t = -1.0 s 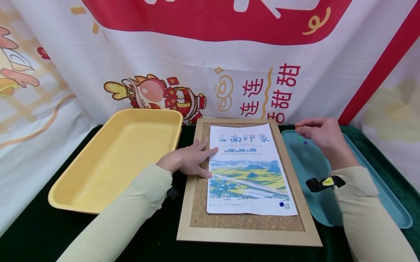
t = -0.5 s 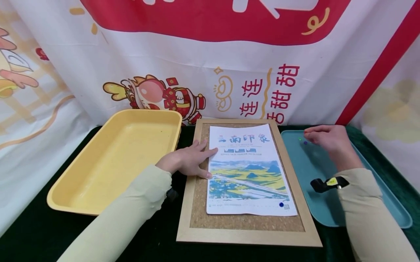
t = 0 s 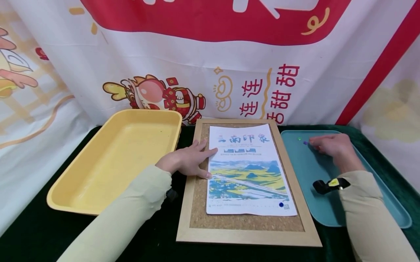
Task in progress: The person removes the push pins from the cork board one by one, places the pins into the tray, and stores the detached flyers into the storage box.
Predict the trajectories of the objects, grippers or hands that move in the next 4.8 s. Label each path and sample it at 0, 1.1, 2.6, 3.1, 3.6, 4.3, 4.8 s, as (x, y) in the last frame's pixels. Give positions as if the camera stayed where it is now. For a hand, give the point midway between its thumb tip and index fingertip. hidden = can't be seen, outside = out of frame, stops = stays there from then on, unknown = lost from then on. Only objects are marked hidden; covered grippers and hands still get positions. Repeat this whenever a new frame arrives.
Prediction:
right hand: (310, 138) (308, 142) (309, 139) (308, 139) (299, 126) (283, 137) (278, 153)

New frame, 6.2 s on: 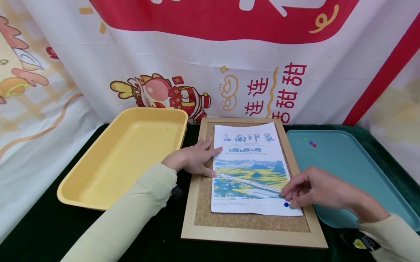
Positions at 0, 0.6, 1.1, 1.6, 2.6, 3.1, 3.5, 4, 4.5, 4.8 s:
right hand: (281, 199) (281, 202) (280, 203) (281, 203) (284, 196) (282, 189) (286, 171) (301, 143) (312, 142) (313, 145)

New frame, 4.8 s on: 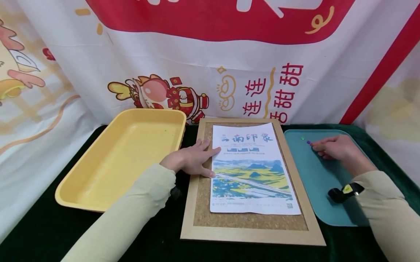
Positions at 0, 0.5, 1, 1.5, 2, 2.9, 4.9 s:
landscape picture flyer: (250, 167) (250, 167) (250, 167) (250, 166) (250, 166) (248, 160) (146, 135)
right hand: (310, 145) (307, 141) (276, 132) (272, 138) (272, 140) (274, 139) (188, 113)

